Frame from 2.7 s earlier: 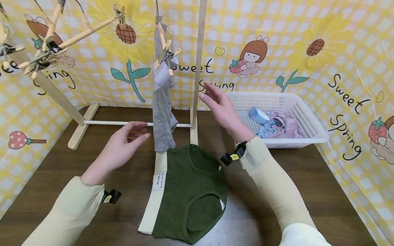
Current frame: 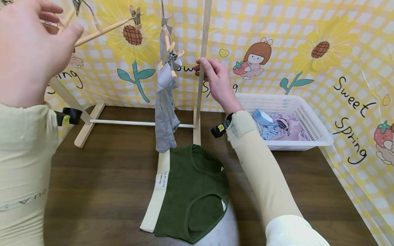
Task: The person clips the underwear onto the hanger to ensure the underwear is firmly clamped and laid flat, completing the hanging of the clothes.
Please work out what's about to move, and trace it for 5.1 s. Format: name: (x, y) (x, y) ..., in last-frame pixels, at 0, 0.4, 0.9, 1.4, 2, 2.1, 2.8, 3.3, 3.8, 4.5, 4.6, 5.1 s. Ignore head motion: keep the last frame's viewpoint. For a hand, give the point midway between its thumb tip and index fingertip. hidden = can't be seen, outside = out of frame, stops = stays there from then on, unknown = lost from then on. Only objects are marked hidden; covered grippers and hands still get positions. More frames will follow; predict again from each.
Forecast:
wooden clip hanger: (90, 37) (89, 38) (92, 31) (88, 27) (99, 57) (101, 62) (117, 105) (135, 128) (145, 153) (143, 180) (142, 183) (143, 186)
left hand: (66, 20) (78, 44) (79, 38) (77, 38) (85, 70) (87, 77) (106, 118) (126, 138) (139, 162) (136, 196) stops
right hand: (192, 62) (192, 62) (192, 62) (193, 62) (193, 62) (193, 62) (193, 62) (197, 65) (197, 92) (183, 141) (182, 144) (171, 150)

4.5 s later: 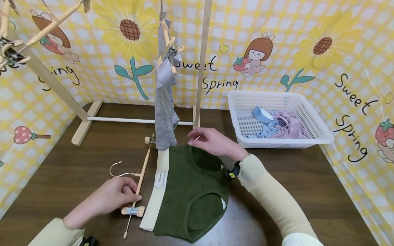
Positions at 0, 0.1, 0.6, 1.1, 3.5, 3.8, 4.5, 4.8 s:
wooden clip hanger: (142, 179) (141, 182) (142, 185) (142, 185) (147, 173) (146, 173) (148, 177) (148, 178)
left hand: (135, 195) (134, 198) (133, 197) (142, 143) (144, 140) (143, 139) (148, 141) (149, 142)
right hand: (183, 140) (181, 142) (170, 148) (164, 146) unknown

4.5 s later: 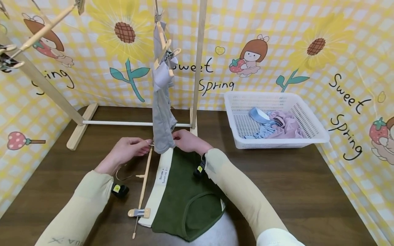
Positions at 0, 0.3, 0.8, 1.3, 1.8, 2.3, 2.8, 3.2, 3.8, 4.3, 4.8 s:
wooden clip hanger: (145, 180) (145, 181) (147, 180) (148, 175) (147, 170) (144, 169) (145, 169) (145, 169) (145, 170) (143, 169) (141, 171)
dark green briefs with cream waistband: (184, 190) (184, 190) (184, 190) (182, 181) (180, 177) (179, 176) (179, 176) (179, 180) (180, 176) stops
left hand: (145, 144) (146, 145) (146, 144) (148, 140) (147, 136) (142, 134) (135, 137) (129, 161) (128, 189) (128, 190) (124, 195)
right hand: (163, 142) (164, 142) (159, 140) (161, 133) (162, 135) (161, 145) (160, 152) (154, 168) (144, 183) (143, 184) (142, 186)

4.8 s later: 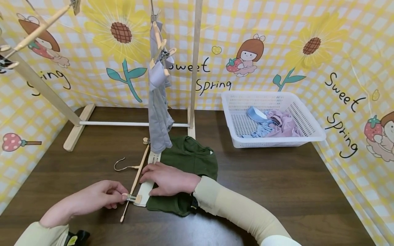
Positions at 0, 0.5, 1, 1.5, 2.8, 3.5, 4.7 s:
wooden clip hanger: (139, 172) (137, 174) (137, 162) (143, 160) (145, 164) (145, 161) (112, 153)
dark green briefs with cream waistband: (177, 175) (177, 174) (179, 170) (180, 169) (179, 174) (176, 175) (142, 174)
left hand: (121, 196) (118, 202) (115, 183) (123, 180) (132, 181) (141, 170) (109, 164)
right hand: (140, 186) (140, 187) (142, 181) (142, 179) (141, 170) (160, 151) (186, 70)

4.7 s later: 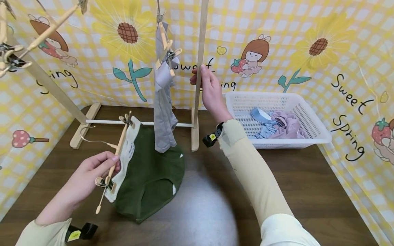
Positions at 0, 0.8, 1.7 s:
wooden clip hanger: (118, 152) (101, 91) (103, 34)
dark green briefs with cream waistband: (147, 172) (113, 116) (108, 78)
left hand: (114, 162) (97, 107) (97, 40)

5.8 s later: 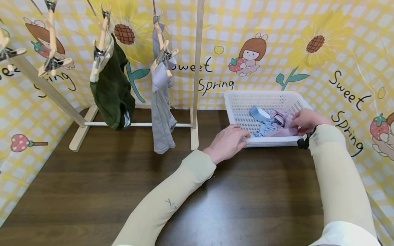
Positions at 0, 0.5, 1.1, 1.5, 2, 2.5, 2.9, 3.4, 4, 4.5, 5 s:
lilac boxer shorts: (286, 123) (280, 114) (258, 116) (252, 118) (223, 136) (198, 135) (184, 142) (192, 137) (165, 193) (178, 191) (178, 188)
left hand: (242, 140) (242, 138) (241, 118) (234, 124) (205, 114) (175, 102) (153, 97) (138, 105) (160, 114) (194, 124) (171, 132)
right hand: (283, 126) (282, 99) (262, 98) (252, 103) (232, 112) (205, 136) (215, 134) (238, 133) (202, 202) (207, 216) (203, 153)

